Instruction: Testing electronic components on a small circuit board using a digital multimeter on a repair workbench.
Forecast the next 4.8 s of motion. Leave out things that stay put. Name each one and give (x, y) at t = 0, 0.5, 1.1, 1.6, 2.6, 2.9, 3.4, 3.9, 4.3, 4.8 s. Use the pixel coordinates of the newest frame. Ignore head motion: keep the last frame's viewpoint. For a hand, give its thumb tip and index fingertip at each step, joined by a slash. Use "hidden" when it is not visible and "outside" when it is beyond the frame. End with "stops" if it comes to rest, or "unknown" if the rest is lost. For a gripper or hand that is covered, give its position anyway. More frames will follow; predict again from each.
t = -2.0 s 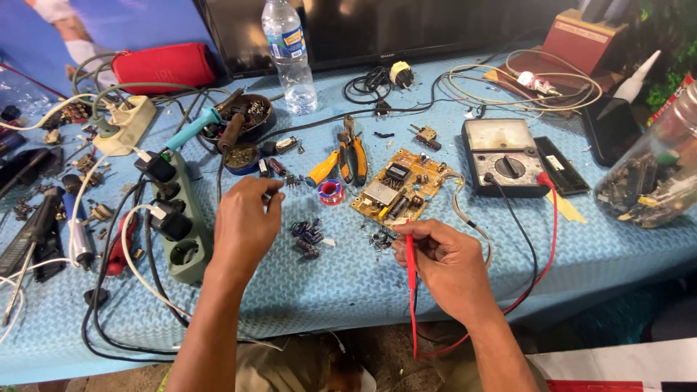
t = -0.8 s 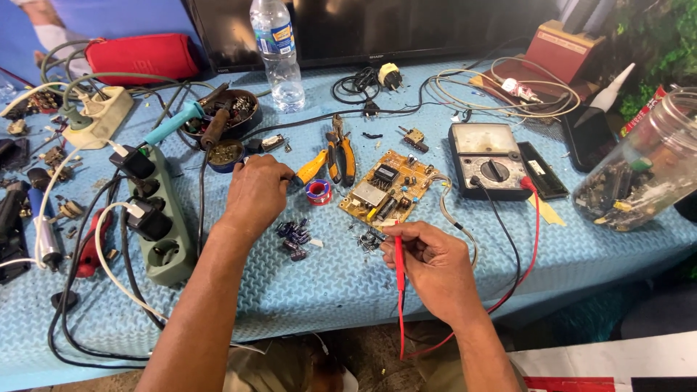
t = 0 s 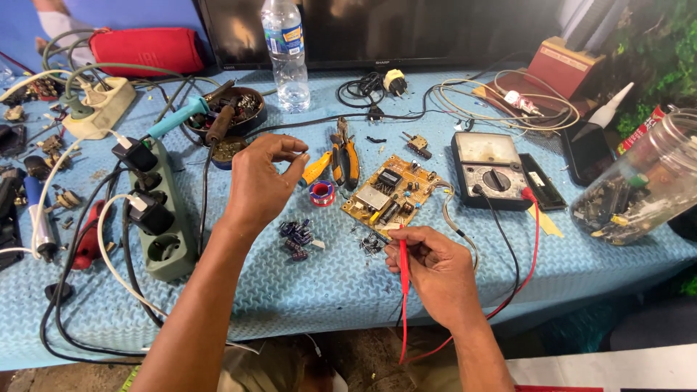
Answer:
small black transistor: (304, 154) (368, 217) (371, 233) stops
left hand: (304, 158)/(304, 151) (367, 226)/(367, 217) (367, 239)/(368, 233) (371, 243)/(372, 231) (370, 245)/(375, 234) (373, 249)/(371, 238) stops

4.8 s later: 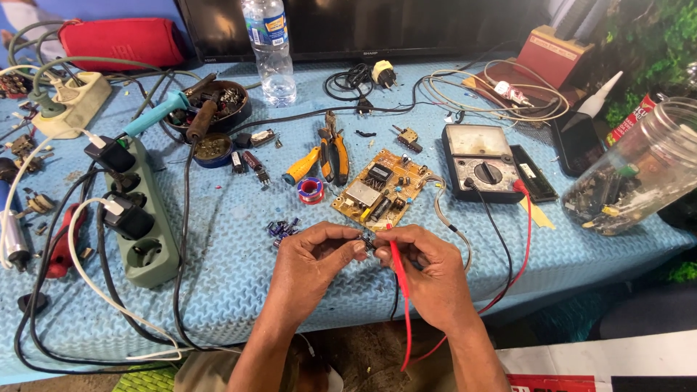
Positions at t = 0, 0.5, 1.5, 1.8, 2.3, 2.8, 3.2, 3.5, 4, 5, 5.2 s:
red multimeter probe: (397, 265) (417, 253) (409, 256) stops
right hand: (379, 256)/(376, 240) (393, 247)/(377, 240) (383, 254)/(374, 243) stops

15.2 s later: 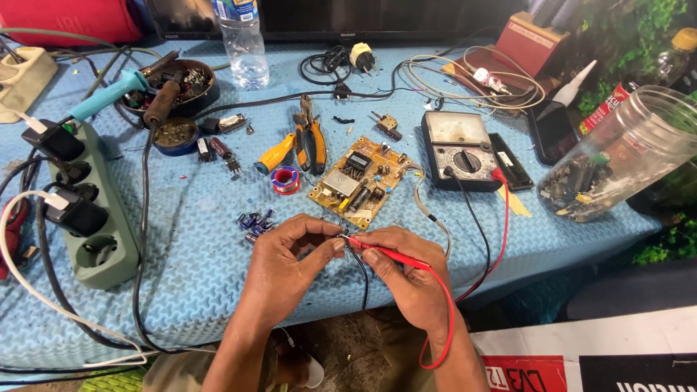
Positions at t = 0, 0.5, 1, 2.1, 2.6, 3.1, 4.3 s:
black multimeter probe: (356, 255) (355, 256) (351, 250) (365, 247) (367, 247) (366, 246) (356, 237)
left hand: (342, 242)/(343, 236) (341, 244)/(343, 236) (340, 241)/(341, 234) (330, 228)/(334, 214) (339, 232)/(344, 228) (329, 231)/(342, 223) (228, 176)/(237, 166)
right hand: (367, 252)/(358, 242) (368, 253)/(358, 242) (345, 269)/(348, 238) (359, 245)/(360, 238) (358, 245)/(360, 238) stops

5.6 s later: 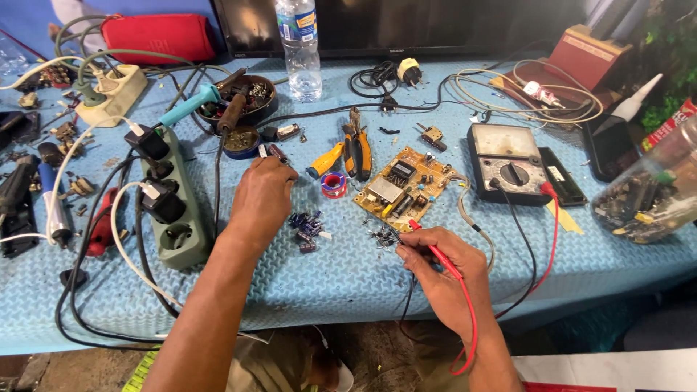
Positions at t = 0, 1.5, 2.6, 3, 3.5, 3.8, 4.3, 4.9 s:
red multimeter probe: (438, 253) (439, 254) (435, 256) (434, 257) (433, 257) (434, 257) (444, 264) (428, 264)
black multimeter probe: (399, 240) (403, 245) hidden hidden hidden hidden (399, 255) (398, 254)
left hand: (290, 182)/(294, 175) (380, 242)/(389, 231) (381, 245)/(392, 234) (383, 247)/(391, 236) (383, 248)/(390, 237) (382, 247)/(387, 238) stops
right hand: (400, 253)/(399, 240) (402, 253)/(399, 241) (399, 255)/(394, 242) (399, 254)/(394, 245) (396, 256)/(394, 246) (397, 257)/(395, 244) (417, 255)/(403, 240) (400, 260)/(397, 245)

